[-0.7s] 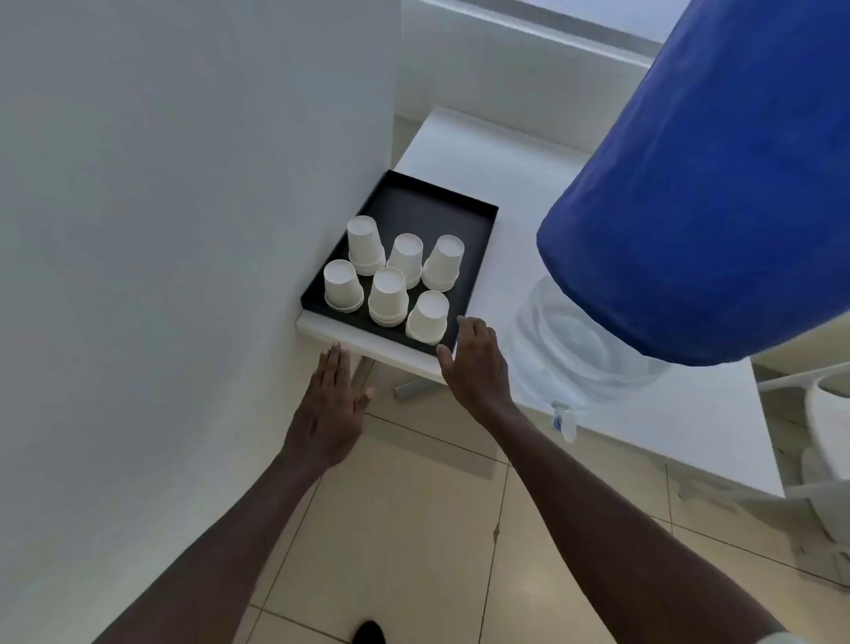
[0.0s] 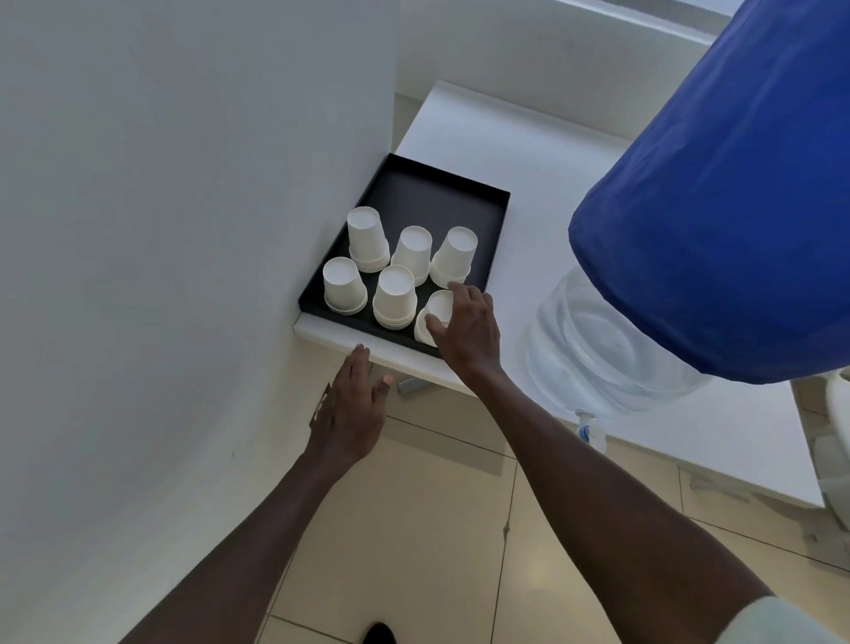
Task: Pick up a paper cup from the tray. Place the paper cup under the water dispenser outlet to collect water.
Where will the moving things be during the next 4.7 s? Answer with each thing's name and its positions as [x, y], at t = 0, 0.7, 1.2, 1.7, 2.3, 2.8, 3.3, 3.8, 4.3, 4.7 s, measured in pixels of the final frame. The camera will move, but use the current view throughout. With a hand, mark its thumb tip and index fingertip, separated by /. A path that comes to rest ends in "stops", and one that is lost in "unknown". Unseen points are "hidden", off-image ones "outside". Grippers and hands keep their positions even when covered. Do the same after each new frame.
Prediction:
white paper cup: [438, 313] [500, 368] [577, 465] [636, 512] [607, 479] [581, 456] [576, 450] [576, 449] [581, 450] [583, 450]
left hand: [384, 375]/[364, 347] [479, 334]/[484, 346] [605, 474]/[542, 405] [671, 548]/[615, 457] [587, 473]/[595, 433] [598, 457]/[597, 444] [615, 447]/[614, 444] [613, 439]/[615, 438] stops
right hand: [431, 316]/[450, 293] [524, 374]/[545, 351] [547, 487]/[586, 430] [594, 536]/[629, 484] [579, 488]/[609, 461] [553, 465]/[580, 441] [548, 460]/[579, 435] [548, 459]/[581, 435] [552, 458]/[584, 435] [555, 457]/[586, 436]

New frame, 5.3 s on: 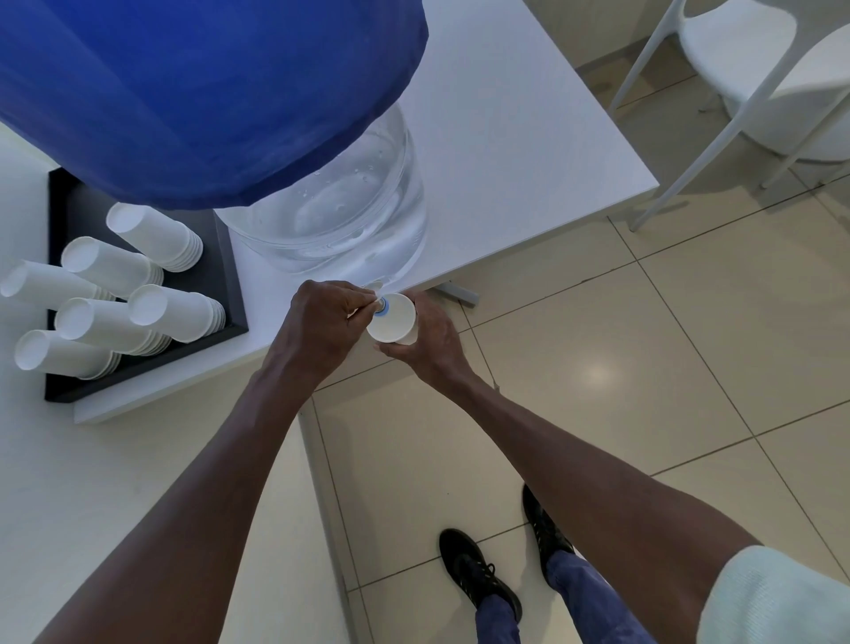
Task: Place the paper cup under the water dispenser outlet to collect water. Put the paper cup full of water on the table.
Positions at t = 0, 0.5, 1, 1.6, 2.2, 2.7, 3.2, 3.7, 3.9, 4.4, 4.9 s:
white paper cup: [393, 320] [397, 319] [395, 319] [396, 318] [403, 317] [424, 324] [534, 251] [567, 156] [562, 146] stops
left hand: [374, 302]/[378, 296] [374, 303]/[379, 297] [373, 301]/[379, 296] [379, 307]/[382, 305] [379, 336]/[376, 333] [375, 302]/[376, 285] [461, 265]/[443, 231] [485, 239]/[452, 190] [484, 241]/[451, 190] [478, 244]/[446, 191] [471, 251]/[436, 198]
right hand: [375, 346]/[398, 301] [379, 345]/[402, 300] [379, 345]/[402, 301] [379, 344]/[402, 300] [382, 343]/[405, 298] [410, 348]/[430, 305] [504, 274]/[545, 227] [536, 177]/[581, 137] [532, 167]/[576, 128] [526, 173]/[569, 139] [542, 169]/[593, 131]

